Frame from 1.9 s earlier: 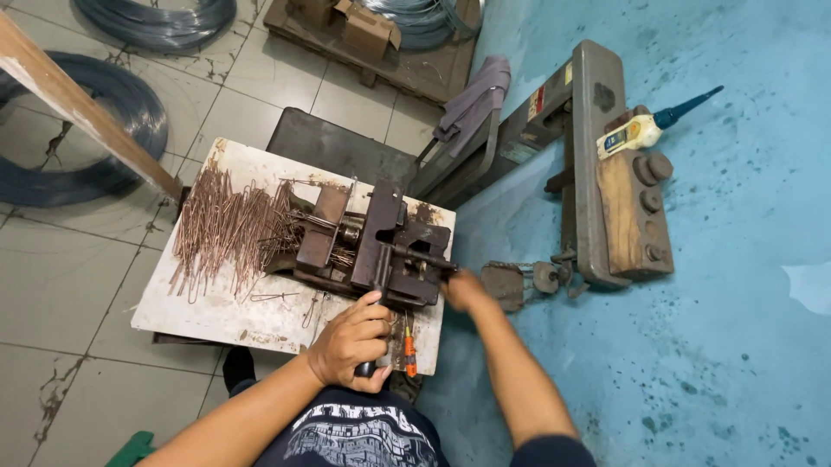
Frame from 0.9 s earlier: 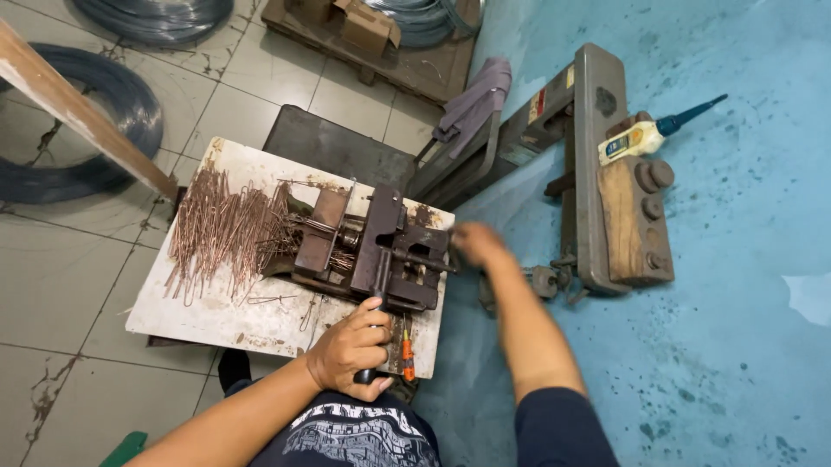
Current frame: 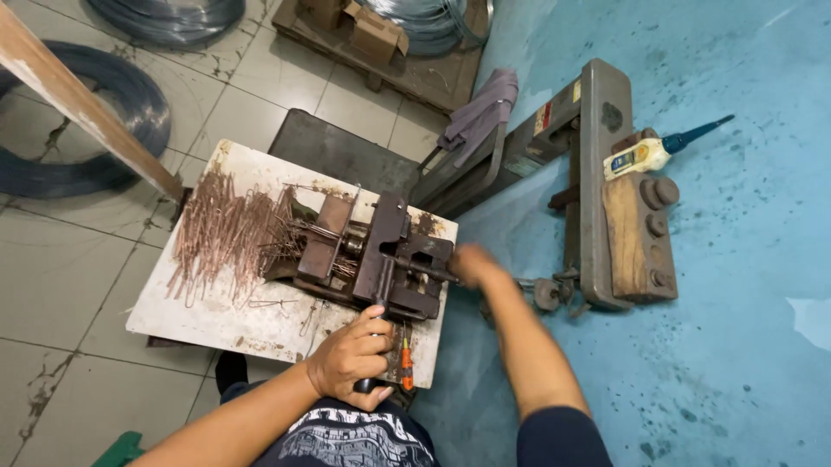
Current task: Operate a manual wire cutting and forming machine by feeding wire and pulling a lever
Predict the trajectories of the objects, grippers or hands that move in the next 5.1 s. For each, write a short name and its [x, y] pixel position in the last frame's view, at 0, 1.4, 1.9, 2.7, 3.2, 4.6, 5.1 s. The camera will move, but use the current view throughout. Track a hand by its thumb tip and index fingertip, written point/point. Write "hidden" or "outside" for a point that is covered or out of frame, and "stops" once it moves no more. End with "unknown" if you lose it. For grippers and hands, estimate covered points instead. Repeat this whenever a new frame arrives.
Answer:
black press lever with hinged plate: [383, 293] [382, 293] [383, 293] [404, 263] [427, 123] [422, 109] [422, 109]
metal crank handle: [458, 270] [478, 312] [456, 255] [477, 327] [464, 320] [455, 309] [459, 308]
left hand: [388, 390]/[370, 372] [387, 385]/[369, 373] [385, 387]/[370, 374] [445, 308]/[421, 301] [442, 131]/[432, 99] [246, 224]/[240, 223] [260, 188]/[257, 185]
right hand: [455, 268]/[460, 277] [498, 362]/[493, 348] [460, 241]/[464, 228] [461, 363]/[473, 400] [441, 348]/[459, 370] [430, 328]/[441, 336] [432, 330]/[442, 333]

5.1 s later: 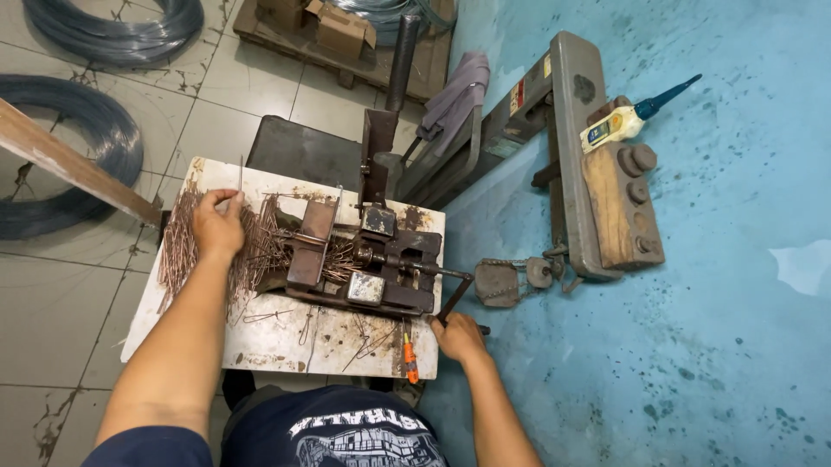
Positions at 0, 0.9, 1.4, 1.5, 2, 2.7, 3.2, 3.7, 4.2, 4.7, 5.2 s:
black press lever with hinged plate: [393, 102] [393, 102] [393, 102] [393, 102] [393, 102] [393, 102] [393, 102] [393, 102] [396, 95] [379, 277] [377, 301]
metal crank handle: [454, 298] [458, 293] [458, 293] [458, 293] [458, 293] [458, 293] [447, 282] [440, 296] [439, 313] [496, 298] [452, 246]
U-shaped copper wire piece: [240, 185] [351, 287] [366, 254] [357, 252] [342, 257] hidden hidden hidden hidden hidden hidden
left hand: [242, 200]/[238, 198] [342, 286]/[340, 275] [328, 276]/[320, 245] [333, 279]/[327, 244] [340, 270]/[335, 250] [321, 261]/[330, 250] [317, 273]/[342, 225] [318, 275]/[347, 222] [413, 71]/[385, 34] [425, 315]/[394, 325] [400, 402]/[385, 378]
right hand: [430, 323]/[441, 325] [389, 316]/[385, 311] [412, 263]/[406, 263] [400, 262]/[397, 260] [376, 282]/[377, 281] [465, 305]/[479, 273] [435, 289]/[444, 298] [434, 319]/[438, 306] [434, 350]/[431, 332] [508, 309]/[514, 291] [459, 220]/[458, 202]

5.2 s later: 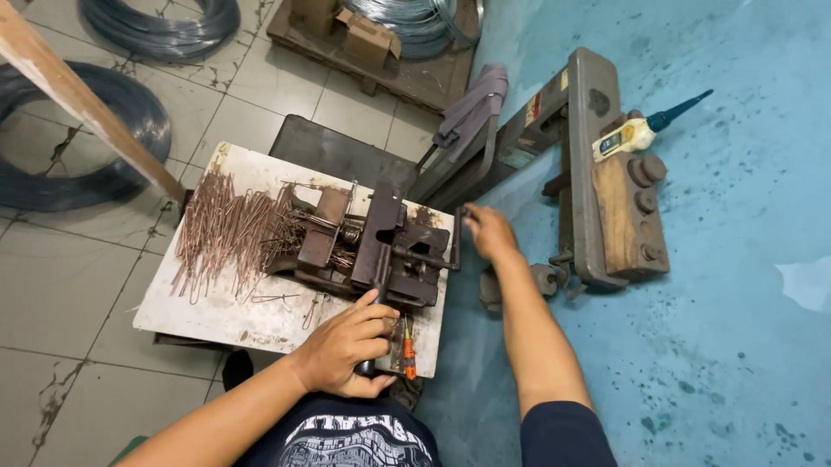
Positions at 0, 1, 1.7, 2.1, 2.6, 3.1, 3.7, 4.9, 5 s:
black press lever with hinged plate: [379, 283] [378, 278] [379, 278] [378, 276] [379, 278] [382, 278] [380, 278] [389, 256] [395, 243]
metal crank handle: [457, 239] [482, 235] [459, 301] [456, 233] [463, 297] [457, 257] [485, 245] [460, 298] [472, 301]
left hand: [393, 380]/[381, 356] [381, 359]/[372, 353] [380, 361]/[374, 354] [379, 357]/[372, 351] [379, 356]/[374, 350] [381, 360]/[374, 352] [382, 356]/[375, 352] [404, 328]/[395, 331] [426, 299]/[412, 304]
right hand: [466, 219]/[466, 203] [516, 227]/[529, 220] [469, 365]/[469, 351] [466, 210]/[466, 202] [477, 358]/[477, 345] [452, 259]/[457, 266] [514, 250]/[515, 249] [445, 341]/[456, 373] [461, 339]/[479, 378]

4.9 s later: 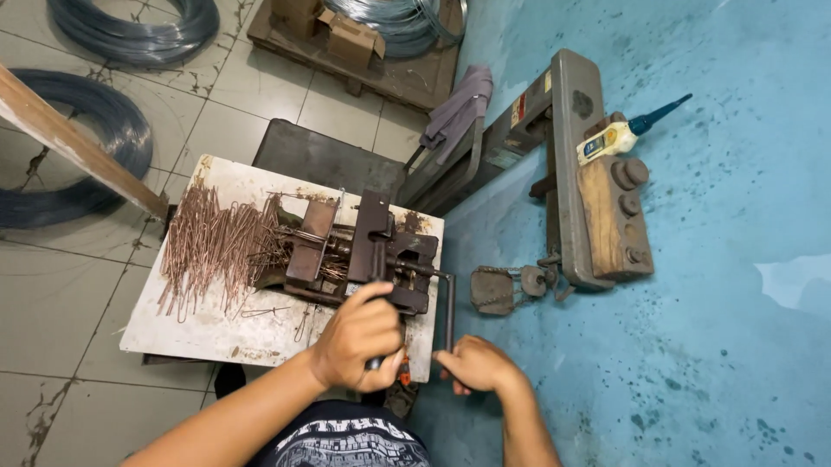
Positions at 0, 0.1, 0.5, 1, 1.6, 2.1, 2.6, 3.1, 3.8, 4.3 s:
black press lever with hinged plate: [378, 275] [383, 263] [399, 151] [393, 117] stops
metal crank handle: [451, 313] [461, 316] [455, 333] [446, 319] [430, 302] [429, 303] [419, 297] [425, 294] [445, 293] [445, 293]
U-shaped copper wire piece: hidden hidden hidden hidden hidden hidden hidden hidden [228, 193] [297, 249]
left hand: [395, 353]/[386, 355] [415, 326]/[401, 329] [432, 150]/[409, 145] [383, 133]/[384, 108] [262, 264]/[283, 263] [292, 269]/[289, 271] [260, 256]/[268, 243] [245, 236]/[242, 232] [228, 203]/[227, 202] [304, 253]/[308, 241]
right hand: [437, 355]/[449, 386] [453, 352]/[472, 391] [434, 350]/[450, 381] [426, 336]/[442, 344] [428, 332]/[439, 342] [427, 334]/[439, 344] [418, 330]/[430, 338] [420, 330]/[435, 312] [423, 335]/[437, 316] [372, 326]/[374, 304]

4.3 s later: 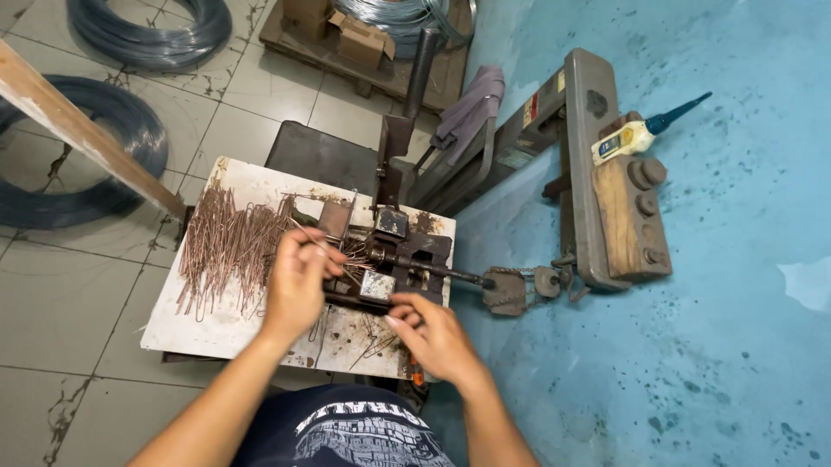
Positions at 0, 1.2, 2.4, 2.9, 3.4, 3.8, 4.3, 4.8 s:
black press lever with hinged plate: [412, 110] [412, 110] [412, 110] [412, 110] [412, 110] [412, 110] [414, 116] [390, 281]
metal crank handle: [478, 282] [478, 282] [478, 282] [457, 280] [457, 296] [454, 293] [460, 289] [456, 301]
U-shaped copper wire piece: [316, 245] [354, 245] hidden hidden hidden hidden hidden hidden
left hand: [322, 249]/[326, 237] [346, 270]/[351, 241] [332, 257]/[346, 245] [331, 267]/[355, 227] [337, 274]/[358, 232] [391, 177]/[380, 144] [456, 93]/[436, 61] [424, 364]/[414, 356]
right hand: [389, 321]/[390, 300] [395, 258]/[391, 262] [463, 310]/[480, 286] [445, 286]/[446, 265] [439, 320]/[443, 305] [416, 336]/[436, 312] [418, 326]/[441, 295] [432, 352]/[436, 330]

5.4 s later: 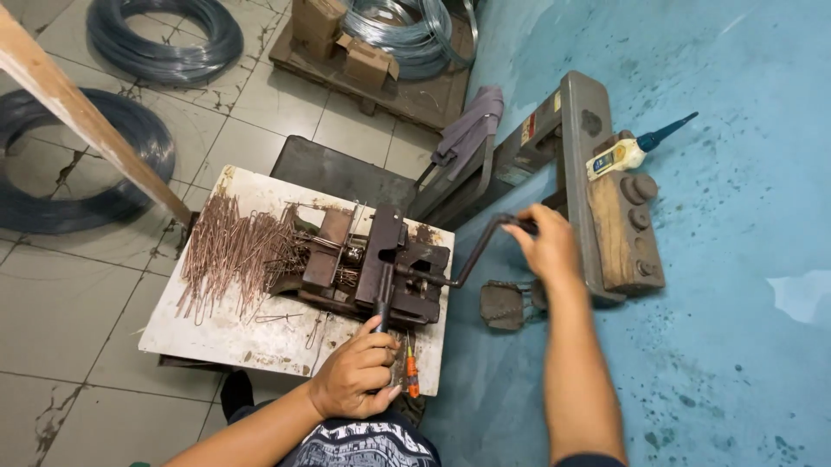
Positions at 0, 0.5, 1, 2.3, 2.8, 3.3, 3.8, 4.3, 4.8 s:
metal crank handle: [476, 252] [450, 293] [453, 290] [450, 291] [449, 291] [452, 291] [451, 291] stops
left hand: [399, 387]/[381, 385] [391, 378]/[376, 381] [390, 378]/[375, 381] [309, 270]/[305, 268] [311, 259]/[299, 265] [306, 275]/[301, 272] [301, 259]/[300, 254] [302, 271]/[295, 265] [283, 253]/[281, 242]
right hand: [504, 229]/[518, 221] [440, 314]/[446, 310] [441, 296]/[443, 297] [440, 304]/[445, 305] [439, 304]/[443, 306] [440, 307]/[443, 306] [438, 306]/[443, 306] [438, 311]/[442, 312] [439, 320]/[438, 316]

